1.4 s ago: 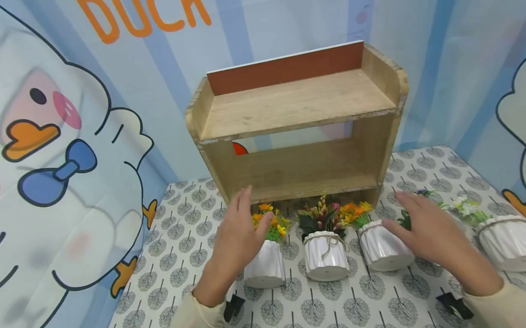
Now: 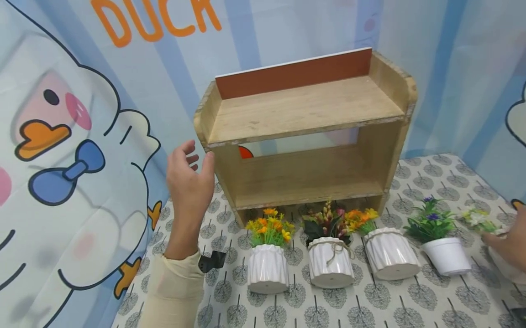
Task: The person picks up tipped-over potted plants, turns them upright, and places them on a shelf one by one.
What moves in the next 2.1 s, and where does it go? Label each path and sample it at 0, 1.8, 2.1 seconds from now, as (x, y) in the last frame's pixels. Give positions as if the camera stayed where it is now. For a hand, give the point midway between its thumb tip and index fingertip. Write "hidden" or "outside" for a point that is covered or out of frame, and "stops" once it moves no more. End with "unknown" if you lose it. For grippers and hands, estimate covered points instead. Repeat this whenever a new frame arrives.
left hand: (205, 149) (207, 134) (207, 134)

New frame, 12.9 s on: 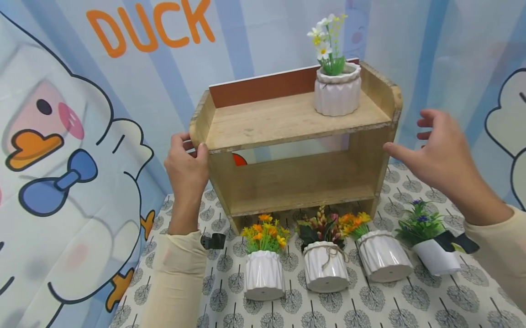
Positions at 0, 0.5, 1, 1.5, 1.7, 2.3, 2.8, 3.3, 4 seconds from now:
small white pot with purple flowers: (430, 242) (430, 242) (430, 242) (430, 242) (430, 242) (430, 242) (429, 241) (429, 240) (427, 230)
right hand: (392, 128) (393, 157) (403, 184) (411, 199) (412, 205) (417, 230) (418, 241) (418, 243) (417, 235)

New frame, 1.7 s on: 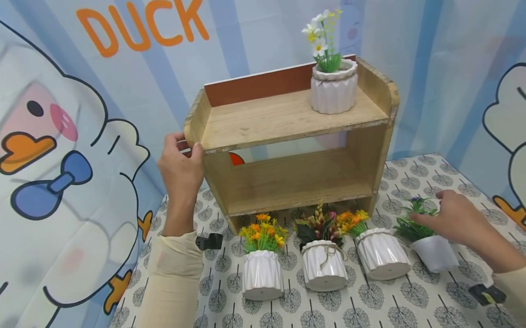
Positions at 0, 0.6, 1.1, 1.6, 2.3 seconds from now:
small white pot with purple flowers: (428, 240) (428, 240) (428, 238) (427, 237) (425, 228)
right hand: (410, 202) (415, 227) (416, 238) (416, 240) (415, 232)

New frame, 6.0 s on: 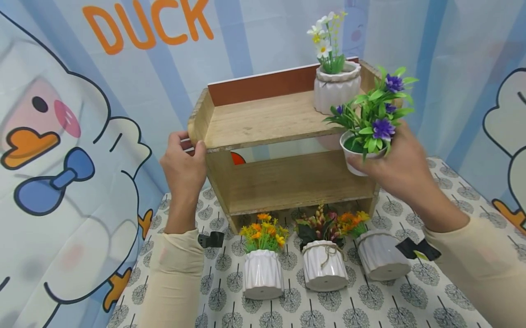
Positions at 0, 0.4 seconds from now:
small white pot with purple flowers: (367, 136) (353, 124)
right hand: (352, 138) (342, 130)

